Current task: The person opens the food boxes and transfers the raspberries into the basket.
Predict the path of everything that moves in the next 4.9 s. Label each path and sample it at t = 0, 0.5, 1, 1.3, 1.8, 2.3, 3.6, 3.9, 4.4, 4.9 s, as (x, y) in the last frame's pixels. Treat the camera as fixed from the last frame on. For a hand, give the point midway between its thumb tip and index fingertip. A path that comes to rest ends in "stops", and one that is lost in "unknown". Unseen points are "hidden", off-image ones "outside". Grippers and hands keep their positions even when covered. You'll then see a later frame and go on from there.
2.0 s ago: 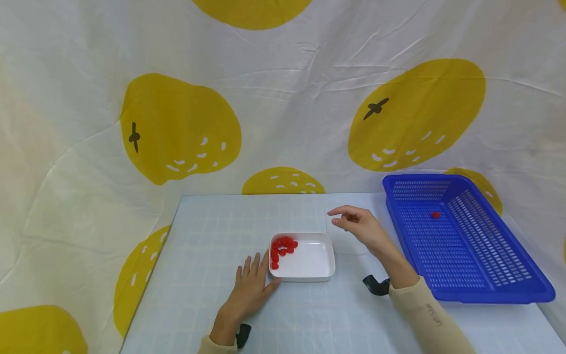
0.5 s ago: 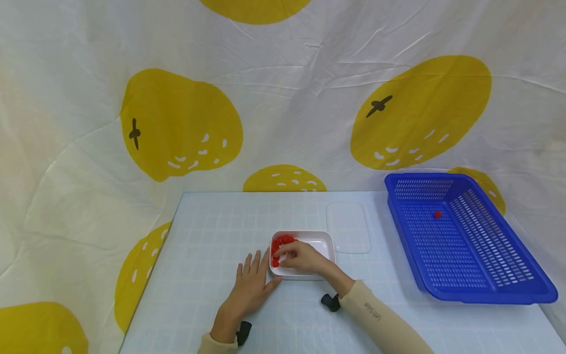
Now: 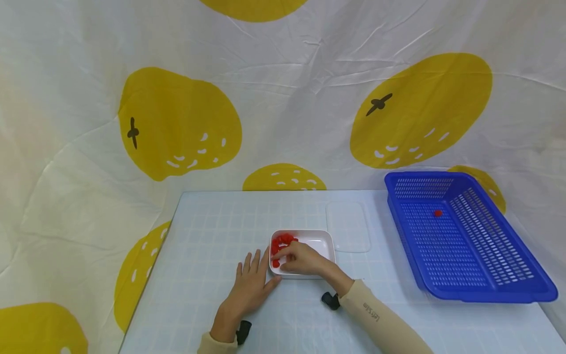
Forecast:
red raspberry: (276, 264) (279, 266) (282, 270) (284, 270) (283, 268) (293, 245) (392, 200) (415, 191) (418, 199) hidden
right hand: (275, 267) (277, 269) (278, 269) (279, 270) (281, 271) (293, 246) (394, 200) (416, 192) (420, 199) (406, 187)

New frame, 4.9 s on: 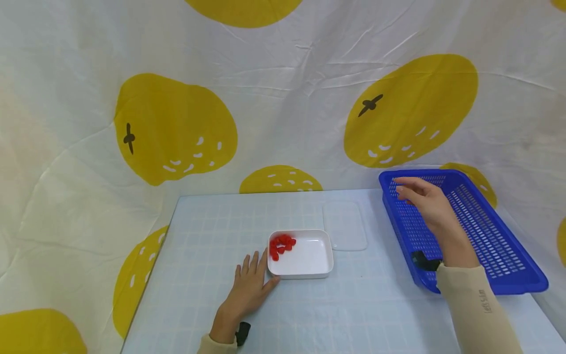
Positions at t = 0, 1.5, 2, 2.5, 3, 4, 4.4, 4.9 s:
red raspberry: (275, 258) (275, 258) (275, 258) (278, 263) (279, 266) (284, 253) (290, 246) (305, 233)
right hand: (399, 185) (277, 249) (275, 256) (275, 261) (276, 267) (284, 256) (292, 247) (305, 236)

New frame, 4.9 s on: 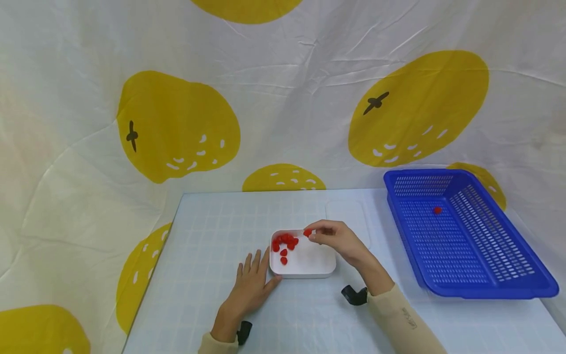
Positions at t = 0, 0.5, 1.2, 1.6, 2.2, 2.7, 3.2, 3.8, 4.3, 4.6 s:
red raspberry: (307, 233) (329, 219) (391, 193) (415, 185) (412, 200) hidden hidden hidden hidden hidden
right hand: (307, 236) (331, 223) (394, 196) (416, 187) (420, 193) (399, 187) (340, 204) (306, 215) (294, 229) (290, 237)

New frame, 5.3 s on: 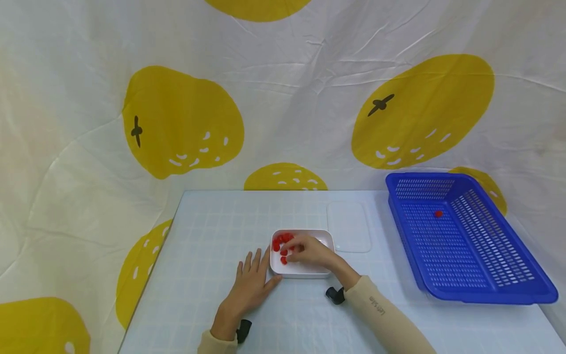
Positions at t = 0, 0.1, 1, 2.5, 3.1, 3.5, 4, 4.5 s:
red raspberry: (284, 260) (284, 260) (284, 260) (305, 232) (327, 223) (347, 215) (378, 205) (418, 195)
right hand: (283, 258) (283, 260) (283, 261) (305, 232) (329, 221) (350, 214) (382, 204) (424, 195)

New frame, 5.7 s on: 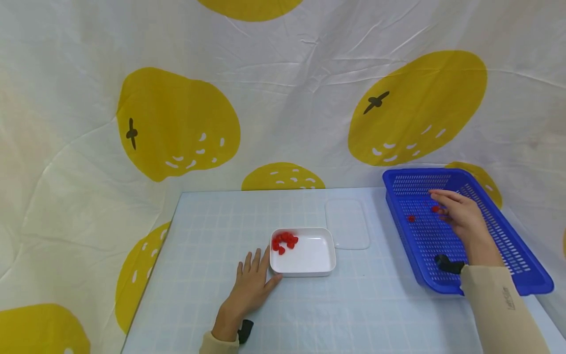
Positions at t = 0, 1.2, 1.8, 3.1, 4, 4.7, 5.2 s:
red raspberry: hidden (290, 236) (290, 236) (291, 239) (293, 230) (311, 226) (324, 223)
right hand: (432, 193) (326, 212) (294, 236) (290, 243) (294, 233) (311, 228) (325, 225)

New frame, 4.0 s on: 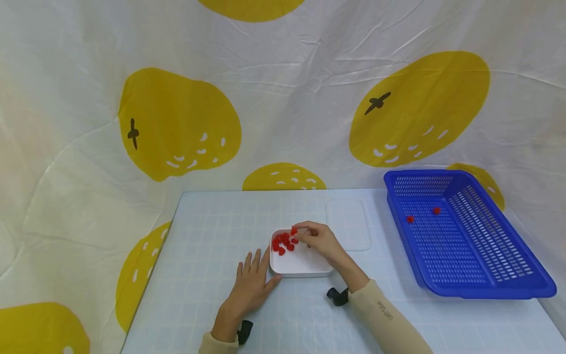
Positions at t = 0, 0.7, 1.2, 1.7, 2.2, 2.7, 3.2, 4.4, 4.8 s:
red raspberry: (294, 231) (311, 227) (324, 224) (342, 215) (373, 203) (418, 191) (428, 194) hidden hidden
right hand: (294, 233) (311, 229) (325, 226) (343, 218) (376, 205) (421, 193) (428, 196) (395, 189) (357, 201)

